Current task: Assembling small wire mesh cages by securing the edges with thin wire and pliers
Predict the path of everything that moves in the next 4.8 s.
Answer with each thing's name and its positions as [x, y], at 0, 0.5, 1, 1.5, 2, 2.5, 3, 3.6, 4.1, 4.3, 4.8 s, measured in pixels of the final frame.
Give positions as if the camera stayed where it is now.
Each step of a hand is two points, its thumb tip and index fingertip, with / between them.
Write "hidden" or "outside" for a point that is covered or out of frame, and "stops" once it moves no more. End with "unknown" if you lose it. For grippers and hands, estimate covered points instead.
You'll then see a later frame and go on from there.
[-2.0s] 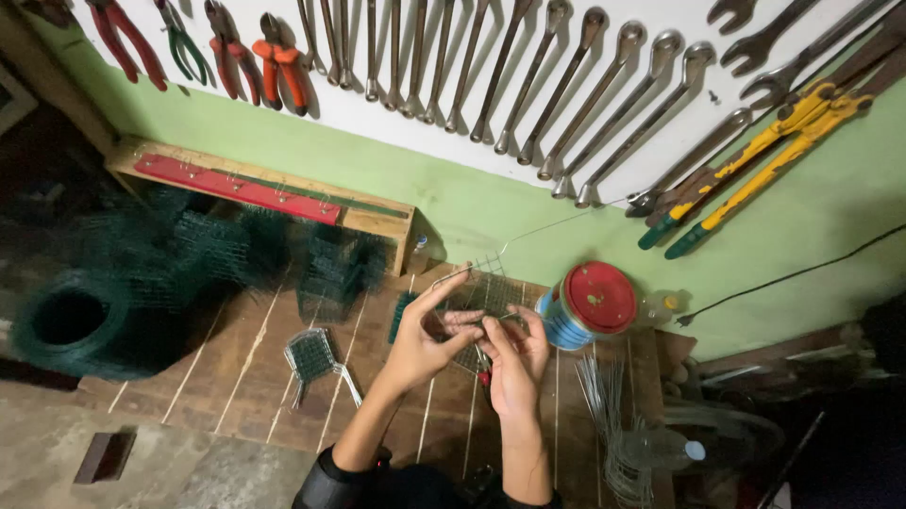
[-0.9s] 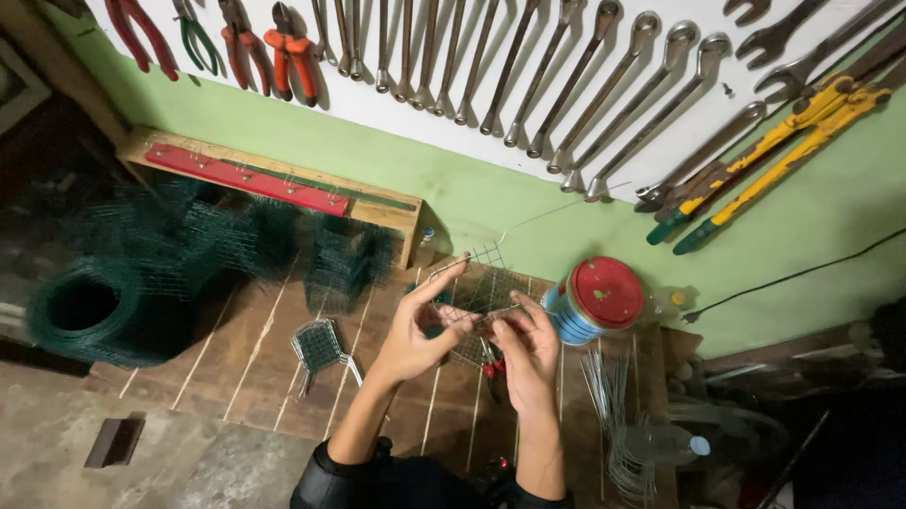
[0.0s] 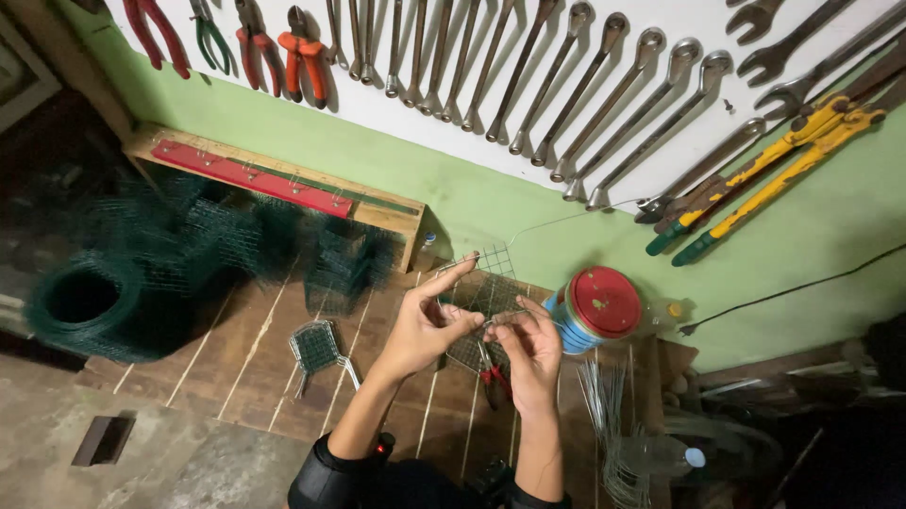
wire mesh piece with bent wire frame: [477, 287] [476, 291] [476, 293] [474, 298] [470, 290] [461, 282] [449, 272] [449, 280] [448, 277] [447, 274] [442, 272]
red-handled needle-nose pliers: [490, 372] [490, 372] [490, 372] [490, 372] [490, 372] [491, 366] [491, 363] [489, 369] [492, 376] [491, 366] [482, 345]
left hand: [474, 319]/[474, 260] [477, 329]/[469, 265] [478, 328]/[469, 266] [480, 335]/[471, 274] [472, 321]/[458, 269] [469, 317]/[451, 267] [458, 308]/[431, 255] [455, 317]/[437, 269] [458, 316]/[453, 285] [456, 311]/[450, 278] [454, 306]/[445, 274]
right hand: [501, 328]/[516, 297] [497, 328]/[518, 301] [497, 331]/[497, 324] [500, 322]/[501, 321] [490, 330]/[489, 317] [489, 320]/[490, 308] [482, 372]/[489, 371] [489, 371]/[493, 368] [490, 380]/[492, 373] [496, 368]/[493, 365] [495, 341]/[487, 336]

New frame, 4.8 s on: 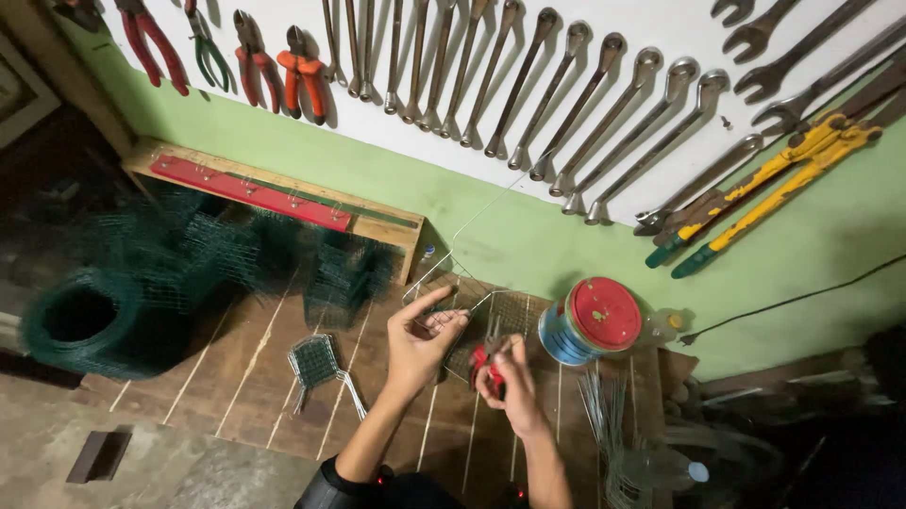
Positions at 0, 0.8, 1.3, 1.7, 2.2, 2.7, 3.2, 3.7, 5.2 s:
wire mesh piece with bent wire frame: [449, 287] [444, 298] [428, 298] [430, 310] [428, 321] [422, 309] [409, 305] [418, 312] [430, 313]
red-handled needle-nose pliers: [488, 361] [475, 342] [457, 340] [455, 350] [462, 346] [439, 344] [437, 345] [449, 347] [450, 356]
left hand: [461, 321]/[451, 288] [454, 331]/[446, 296] [435, 331]/[429, 297] [428, 345]/[430, 301] [424, 348]/[436, 307] [420, 327]/[415, 305] [417, 333]/[408, 300] [423, 346]/[419, 303] [426, 347]/[429, 299]
right hand: [501, 356]/[493, 350] [474, 345]/[475, 328] [456, 343]/[462, 328] [454, 350]/[461, 334] [452, 350]/[462, 329] [442, 351]/[443, 338] [445, 354]/[449, 337] [452, 349]/[449, 333] [456, 358]/[445, 368]

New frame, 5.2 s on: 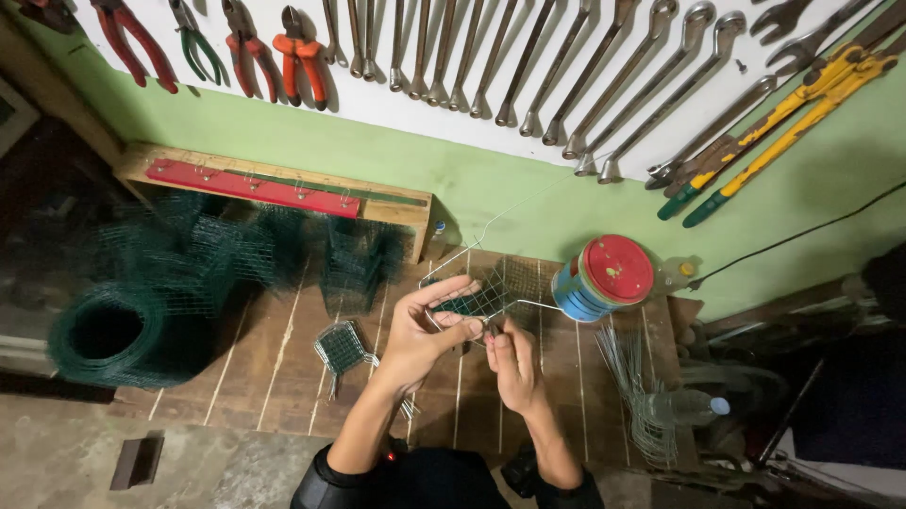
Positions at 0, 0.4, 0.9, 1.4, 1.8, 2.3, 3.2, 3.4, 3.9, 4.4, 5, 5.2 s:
wire mesh piece with bent wire frame: [469, 293] [471, 293] [475, 297] [476, 299] [476, 288] [490, 276] [526, 268] [527, 270] [527, 265] [522, 259] [528, 280] [526, 277]
red-handled needle-nose pliers: [494, 332] [495, 331] [498, 332] [499, 336] [508, 327] [535, 310] [572, 302] [571, 301] [556, 320] [552, 317] [563, 318] [559, 312]
left hand: [472, 326]/[468, 279] [470, 328]/[469, 279] [470, 327]/[475, 284] [474, 334]/[482, 290] [475, 321]/[476, 273] [468, 302]/[464, 265] [510, 317]/[504, 259] [504, 316]/[502, 258] [515, 308]/[501, 250] [517, 299]/[498, 246] [517, 324]/[507, 264] [516, 322]/[505, 266]
right hand: [499, 334]/[487, 344] [498, 330]/[489, 337] [498, 335]/[489, 321] [498, 333]/[494, 319] [499, 329]/[491, 317] [521, 302]/[510, 307] [557, 292]/[541, 298] [556, 292]/[542, 297] [532, 314]/[527, 306] [525, 309]/[521, 297] [530, 305]/[548, 305] [530, 304]/[548, 302]

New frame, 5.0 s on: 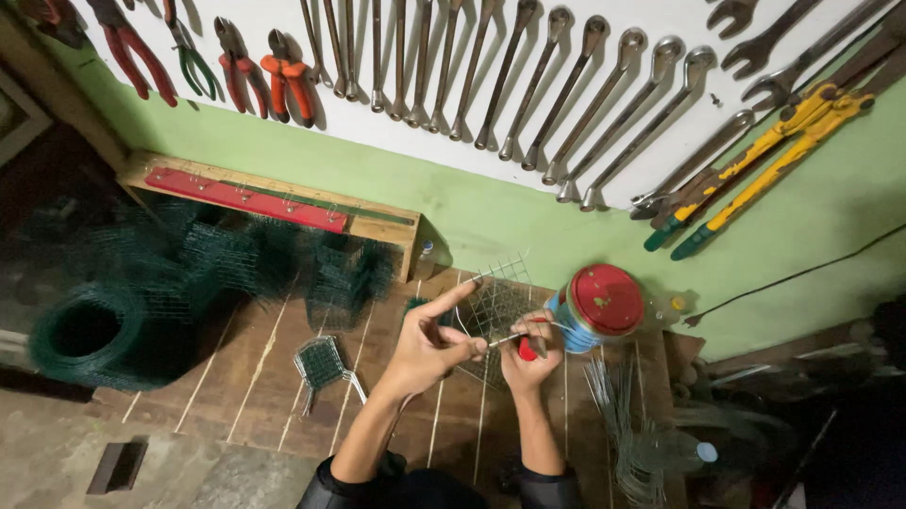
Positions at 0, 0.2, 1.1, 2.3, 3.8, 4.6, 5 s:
wire mesh piece with bent wire frame: [495, 301] [494, 299] [491, 296] [478, 286] [470, 288] [465, 276] [476, 281]
red-handled needle-nose pliers: [532, 342] [530, 336] [525, 346] [493, 342] [475, 337] [478, 335] [488, 344]
left hand: [477, 344]/[473, 284] [477, 342]/[470, 285] [479, 337]/[465, 290] [470, 336]/[451, 281] [454, 327]/[454, 304] [455, 327]/[432, 284] [462, 338]/[439, 278]
right hand: [500, 327]/[517, 328] [501, 326]/[518, 325] [499, 338]/[514, 343] [488, 343]/[491, 340] [475, 343]/[466, 340] [482, 349]/[475, 328] [491, 348]/[483, 327]

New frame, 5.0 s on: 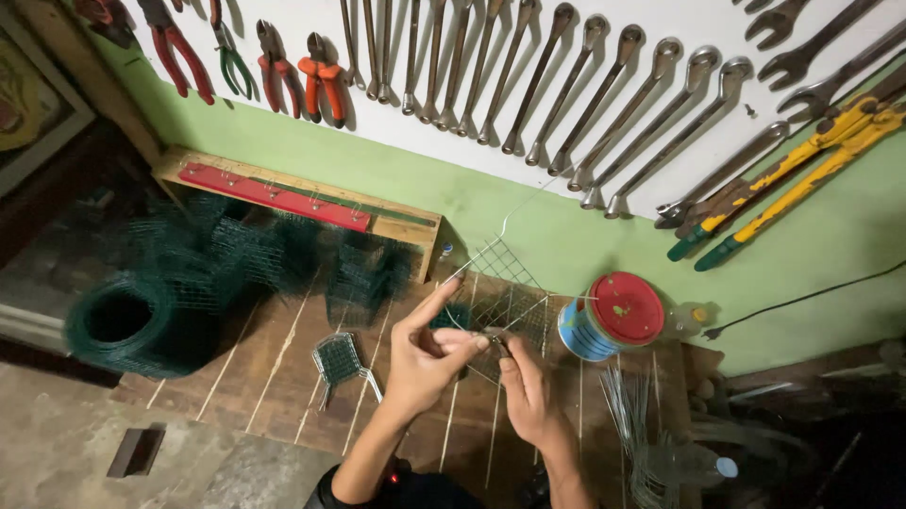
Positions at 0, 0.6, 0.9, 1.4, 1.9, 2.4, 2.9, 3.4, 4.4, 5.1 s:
wire mesh piece with bent wire frame: [493, 286] [503, 298] [500, 293] [491, 292] [476, 292] [471, 292] [456, 272] [455, 274] [436, 276] [444, 270]
red-handled needle-nose pliers: [503, 349] [506, 354] [504, 351] [493, 342] [475, 337] [471, 337] [494, 353] [500, 320] [502, 312] [505, 326]
left hand: [478, 342]/[456, 281] [480, 346]/[472, 281] [478, 343]/[469, 279] [463, 336]/[463, 278] [442, 331]/[448, 275] [437, 328]/[443, 274] [432, 319]/[423, 260] [439, 324]/[423, 283] [421, 304]/[384, 270] [447, 304]/[445, 279]
right hand: [506, 353]/[498, 331] [509, 358]/[500, 335] [507, 353]/[496, 331] [493, 345]/[485, 317] [471, 336]/[473, 320] [463, 337]/[465, 323] [474, 338]/[473, 327] [476, 313]/[469, 310] [503, 296]/[493, 295] [503, 317]/[496, 309]

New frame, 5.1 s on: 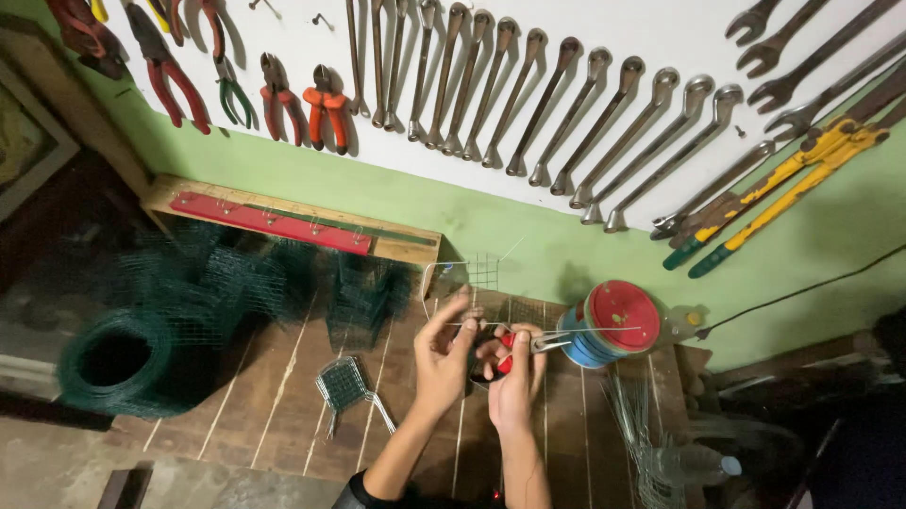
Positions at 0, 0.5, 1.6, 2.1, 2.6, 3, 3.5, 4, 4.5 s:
wire mesh piece with bent wire frame: [464, 293] [469, 298] [470, 302] [471, 302] [482, 316] [442, 292] [451, 301] [453, 304] [468, 315]
red-handled needle-nose pliers: [527, 345] [521, 351] [519, 362] [519, 361] [526, 350] [496, 359] [488, 342] stops
left hand: [471, 326]/[467, 301] [479, 336]/[475, 305] [483, 340]/[476, 310] [483, 339]/[476, 311] [491, 340]/[490, 326] [469, 322]/[456, 296] [476, 331]/[464, 308] [478, 331]/[469, 312] [477, 332]/[473, 321]
right hand: [525, 336]/[516, 329] [514, 340]/[502, 333] [500, 343]/[498, 338] [499, 344]/[496, 339] [511, 338]/[510, 335] [514, 349]/[493, 340] [491, 346]/[473, 337] [491, 343]/[469, 340] [499, 342]/[478, 342]

